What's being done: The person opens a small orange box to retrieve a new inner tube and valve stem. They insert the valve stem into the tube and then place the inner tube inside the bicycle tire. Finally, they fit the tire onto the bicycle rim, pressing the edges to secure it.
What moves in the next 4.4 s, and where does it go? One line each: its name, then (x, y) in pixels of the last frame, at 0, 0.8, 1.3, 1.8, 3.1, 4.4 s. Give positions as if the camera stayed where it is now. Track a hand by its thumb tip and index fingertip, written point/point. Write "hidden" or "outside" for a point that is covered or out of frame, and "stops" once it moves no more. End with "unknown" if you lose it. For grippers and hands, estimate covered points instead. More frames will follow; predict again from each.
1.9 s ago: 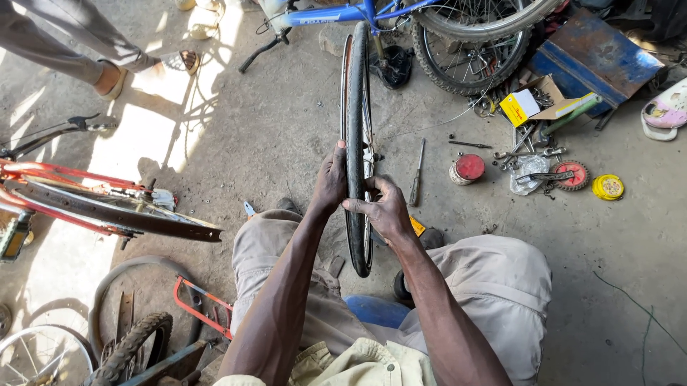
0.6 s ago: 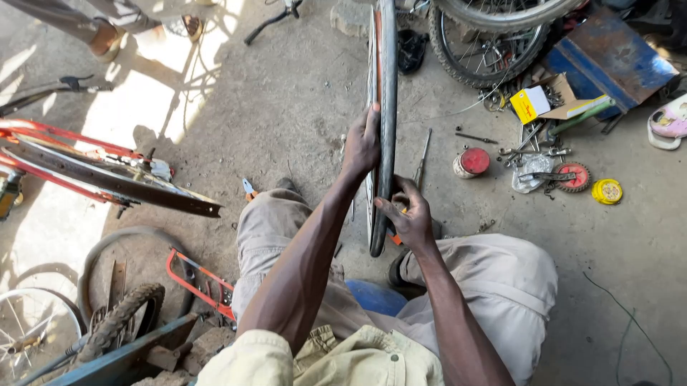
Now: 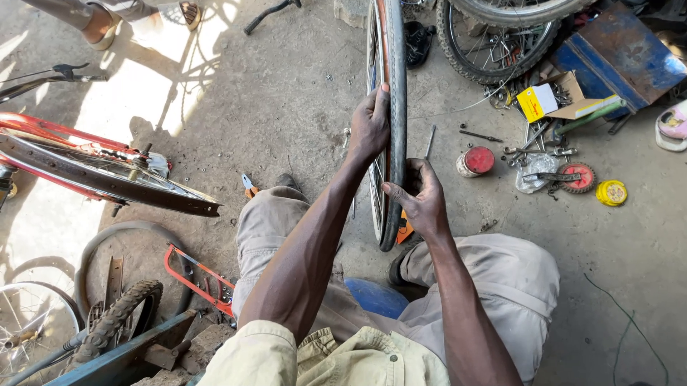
bicycle wheel with grey-black tire: (390, 118) (391, 118) (399, 140) (391, 146) (368, 142) (386, 152)
left hand: (384, 88)/(396, 97) (416, 121)/(386, 105) (421, 109)/(402, 104) (416, 108)/(398, 110) (376, 88)/(369, 105) (407, 140)/(401, 141)
right hand: (383, 187)/(397, 168) (394, 159)/(406, 136) (398, 171)/(404, 158) (401, 207)/(398, 197) (368, 211)/(379, 187) (395, 217)/(392, 199)

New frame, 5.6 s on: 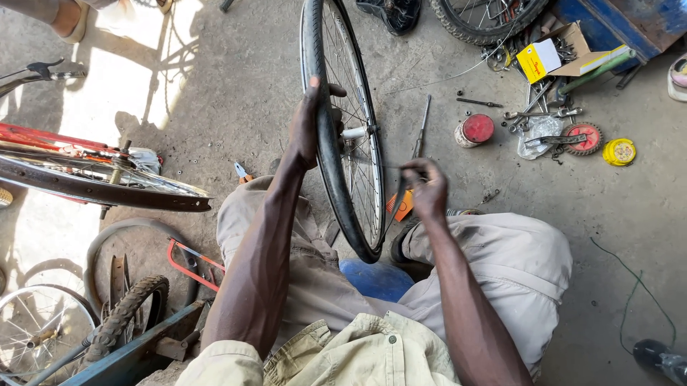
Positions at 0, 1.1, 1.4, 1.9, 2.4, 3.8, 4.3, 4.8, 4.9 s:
bicycle wheel with grey-black tire: (343, 127) (363, 143) (346, 141) (394, 140) (349, 127) (375, 136) (404, 129) (411, 119) (406, 116)
black rubber inner tube: (399, 195) (415, 164) (468, 138) (439, 103) (393, 159) (435, 159) (446, 117) (446, 152) (441, 151)
left hand: (316, 82)/(345, 96) (357, 107)/(372, 116) (308, 116)/(326, 125) (370, 172)/(372, 166) (340, 124)/(341, 134) (360, 115)/(381, 139) (397, 125)/(408, 137) (377, 187)/(383, 184) (359, 177)/(363, 163)
right hand: (406, 175)/(406, 169) (428, 123)/(432, 124) (486, 165)/(487, 169) (455, 79)/(479, 65) (400, 194)/(402, 194) (381, 190)/(383, 179) (458, 126)/(422, 128) outside/(459, 12) (464, 25)/(442, 29)

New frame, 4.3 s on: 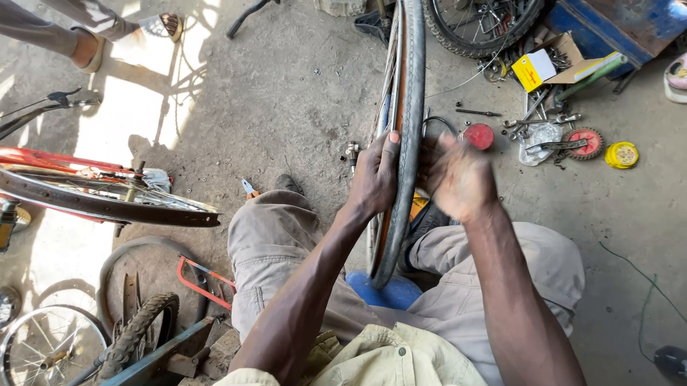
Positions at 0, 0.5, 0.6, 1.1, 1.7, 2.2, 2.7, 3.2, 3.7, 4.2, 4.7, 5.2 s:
bicycle wheel with grey-black tire: (399, 139) (406, 130) (400, 128) (399, 128) (416, 148) (388, 147) (403, 178) (397, 160) (443, 86) (410, 129) (418, 158) (388, 149)
black rubber inner tube: (438, 127) (442, 160) (436, 158) (435, 127) (449, 161) (439, 152) (429, 169) (419, 185) (439, 134) (459, 80) (445, 101) (430, 125)
left hand: (392, 136)/(405, 147) (376, 195)/(382, 192) (358, 185)/(362, 172) (400, 94)/(408, 104) (389, 204)/(392, 198) (407, 90)/(391, 73) (406, 155)/(401, 122) (393, 75)/(390, 81) (430, 83)/(424, 100) (399, 91)/(395, 91) (415, 133)/(415, 136) (375, 84)/(377, 107)
right hand: (450, 134)/(417, 138) (475, 19)/(446, 31) (449, 43)/(429, 47) (414, 133)/(401, 114) (476, 37)/(439, 54) (400, 164)/(383, 153) (467, 90)/(432, 101) (420, 78)/(398, 84) outside/(464, 3) (428, 105)/(412, 96) (474, 103)/(438, 109) (398, 133)/(387, 132)

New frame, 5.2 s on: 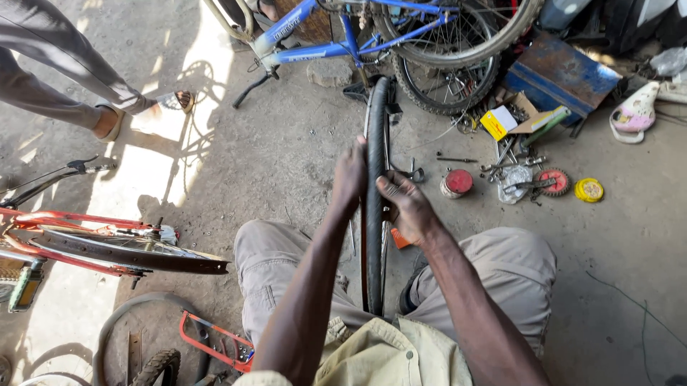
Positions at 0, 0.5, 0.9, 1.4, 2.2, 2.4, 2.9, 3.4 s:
bicycle wheel with grey-black tire: (376, 195) (378, 198) (389, 195) (378, 193) (384, 165) (391, 159) (387, 175) (382, 174)
black rubber inner tube: (406, 175) (403, 159) (416, 190) (402, 180) hidden hidden hidden hidden
left hand: (361, 146)/(365, 163) (376, 145)/(374, 162) (404, 177)/(395, 186) (370, 162)/(378, 168) (375, 113)/(387, 128) (373, 103)/(385, 116) (361, 114)/(377, 128) (358, 107)/(373, 119)
right hand: (382, 182)/(373, 182) (385, 208)/(388, 221) (423, 117)/(418, 121) (395, 200)/(392, 193) (389, 206)/(387, 196) (388, 191)/(388, 184) (397, 208)/(397, 193) (396, 222)/(404, 207)

